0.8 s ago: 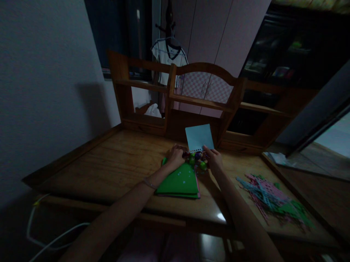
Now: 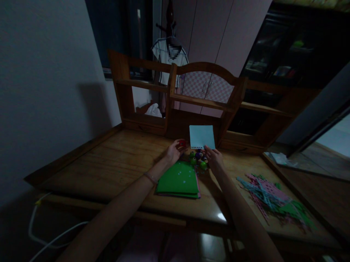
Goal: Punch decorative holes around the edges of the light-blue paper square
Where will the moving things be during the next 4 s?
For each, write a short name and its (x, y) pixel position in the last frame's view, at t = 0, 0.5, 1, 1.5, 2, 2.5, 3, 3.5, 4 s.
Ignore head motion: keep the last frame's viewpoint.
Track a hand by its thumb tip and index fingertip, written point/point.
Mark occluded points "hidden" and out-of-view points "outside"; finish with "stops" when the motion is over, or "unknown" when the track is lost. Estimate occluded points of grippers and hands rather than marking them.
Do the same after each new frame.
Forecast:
light-blue paper square: (202, 137) (196, 138) (187, 134) (194, 137) (182, 136) (179, 133) (176, 135) (192, 137) (183, 134)
small red craft punch: (182, 143) (183, 146) (184, 149) (191, 156) (203, 146) (206, 144) stops
left hand: (180, 141)/(184, 140) (194, 150)/(193, 153) (184, 139)/(191, 147) (188, 144)/(195, 150) (180, 140)/(183, 145) (182, 142)/(184, 142) (182, 141)/(188, 138) (187, 145)/(189, 149) (184, 141)/(184, 150)
right hand: (207, 146)/(207, 149) (200, 150)/(199, 150) (194, 154)/(194, 148) (191, 157)/(193, 155) (205, 147)/(203, 145) (206, 148)/(207, 141) (205, 148)/(207, 141) (206, 147)/(206, 142) (203, 148)/(206, 140)

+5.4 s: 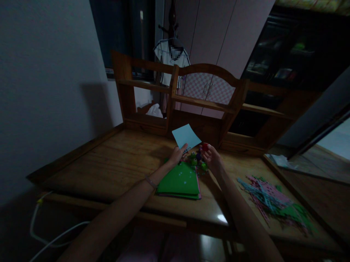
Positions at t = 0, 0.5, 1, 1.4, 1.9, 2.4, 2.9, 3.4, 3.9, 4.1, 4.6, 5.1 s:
light-blue paper square: (186, 138) (187, 135) (190, 136) (192, 138) (193, 139) (197, 142) (194, 139) stops
small red craft punch: (205, 147) (202, 147) (200, 149) (198, 150) (198, 150) (198, 150) (197, 152) stops
left hand: (189, 144)/(188, 152) (188, 145)/(189, 152) (191, 147)/(189, 152) (192, 147)/(191, 153) (192, 148)/(193, 150) (193, 150)/(196, 150) (193, 150)/(195, 150) (193, 150)/(195, 151) (193, 150)/(194, 153) stops
right hand: (209, 147)/(207, 144) (202, 152)/(203, 146) (199, 154)/(199, 148) (198, 154)/(198, 148) (199, 155)/(198, 149) (200, 152)/(198, 153) stops

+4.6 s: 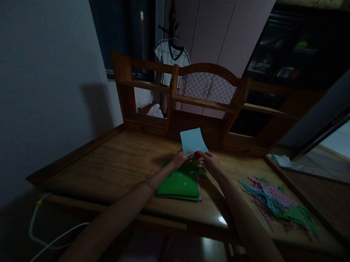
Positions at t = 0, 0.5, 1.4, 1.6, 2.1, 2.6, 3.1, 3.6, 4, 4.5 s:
light-blue paper square: (194, 141) (194, 142) (194, 142) (194, 142) (192, 140) (191, 138) (187, 136) (187, 136) (193, 140) (194, 140)
right hand: (199, 152)/(200, 155) (200, 152)/(199, 156) (199, 152)/(199, 157) (199, 152)/(200, 158) (200, 150)/(198, 154) (204, 148)/(200, 151) (208, 146)/(203, 150) (206, 148)/(203, 150) (203, 150)/(200, 152) (201, 151)/(199, 152)

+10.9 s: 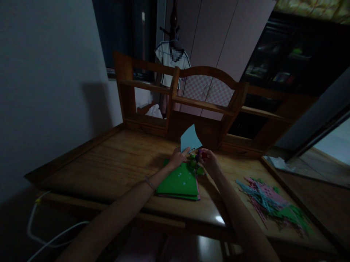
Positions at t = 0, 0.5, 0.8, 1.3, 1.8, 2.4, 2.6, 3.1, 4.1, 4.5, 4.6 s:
light-blue paper square: (191, 139) (192, 141) (192, 142) (191, 150) (193, 151) (193, 150) (194, 150) (194, 149) (194, 144) (200, 144) (202, 141)
left hand: (190, 148)/(190, 152) (193, 150)/(191, 156) (193, 151)/(192, 156) (183, 141)/(181, 137) (194, 154)/(195, 154) (194, 155)/(195, 155) (193, 154)/(194, 154) (191, 150)/(191, 148) (194, 154)/(198, 152) (196, 158)/(203, 156) (195, 156)/(201, 156)
right hand: (205, 150)/(203, 150) (201, 154)/(201, 156) (200, 154)/(200, 156) (200, 154)/(199, 155) (198, 155)/(197, 156) (197, 155)/(197, 157) (197, 155)/(197, 157) (201, 153)/(199, 156) (202, 150)/(202, 160) (205, 150)/(205, 158) (206, 149)/(206, 158)

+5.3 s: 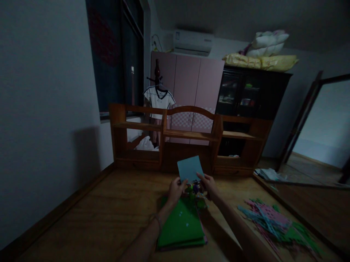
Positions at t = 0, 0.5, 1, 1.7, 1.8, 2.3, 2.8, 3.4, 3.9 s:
right hand: (198, 173)/(198, 180) (200, 180)/(197, 180) (199, 181)/(197, 181) stops

